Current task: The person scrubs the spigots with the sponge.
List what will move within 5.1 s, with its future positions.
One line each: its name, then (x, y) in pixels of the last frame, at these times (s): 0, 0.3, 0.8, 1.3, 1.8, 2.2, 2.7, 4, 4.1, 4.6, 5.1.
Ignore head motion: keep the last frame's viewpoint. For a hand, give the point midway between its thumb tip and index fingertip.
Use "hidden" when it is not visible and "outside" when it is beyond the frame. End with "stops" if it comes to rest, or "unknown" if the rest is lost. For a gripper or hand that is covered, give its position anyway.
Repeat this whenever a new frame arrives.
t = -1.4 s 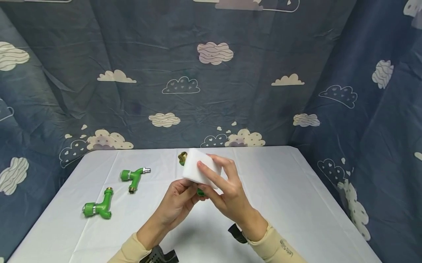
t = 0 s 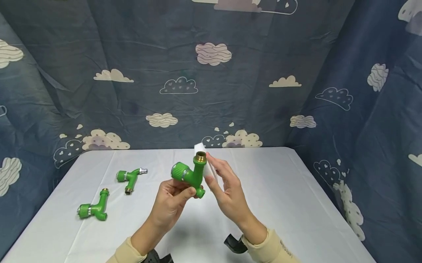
green spigot with brass thread: (193, 176) (202, 183) (195, 182) (194, 178) (195, 186) (200, 188) (202, 181) (200, 180) (198, 178) (188, 170) (185, 169)
white sponge: (207, 162) (205, 164) (218, 162) (221, 162) (211, 172) (212, 174) (218, 163) (212, 174) (211, 176) (210, 179) (206, 176)
left hand: (203, 184) (209, 190) (199, 187) (198, 184) (203, 186) (199, 186) (202, 183) (197, 174) (195, 175) (184, 170) (183, 172)
right hand: (211, 167) (214, 165) (227, 160) (226, 167) (217, 177) (217, 175) (228, 161) (219, 166) (218, 167) (215, 173) (210, 178)

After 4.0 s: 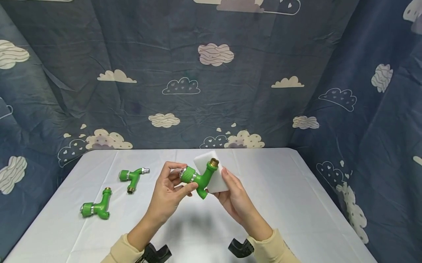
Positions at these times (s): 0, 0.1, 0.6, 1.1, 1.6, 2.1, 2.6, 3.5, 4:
green spigot with brass thread: (202, 180) (199, 178) (190, 170) (186, 169) (196, 183) (200, 187) (190, 183) (182, 183) (179, 188)
white sponge: (214, 174) (213, 176) (212, 179) (207, 176) (208, 173) (214, 169) (213, 170) (199, 183) (197, 176)
left hand: (198, 174) (197, 175) (185, 170) (185, 172) (190, 178) (194, 184) (186, 183) (179, 185) (175, 190)
right hand: (221, 166) (220, 168) (217, 174) (211, 179) (211, 179) (217, 172) (217, 172) (203, 188) (201, 179)

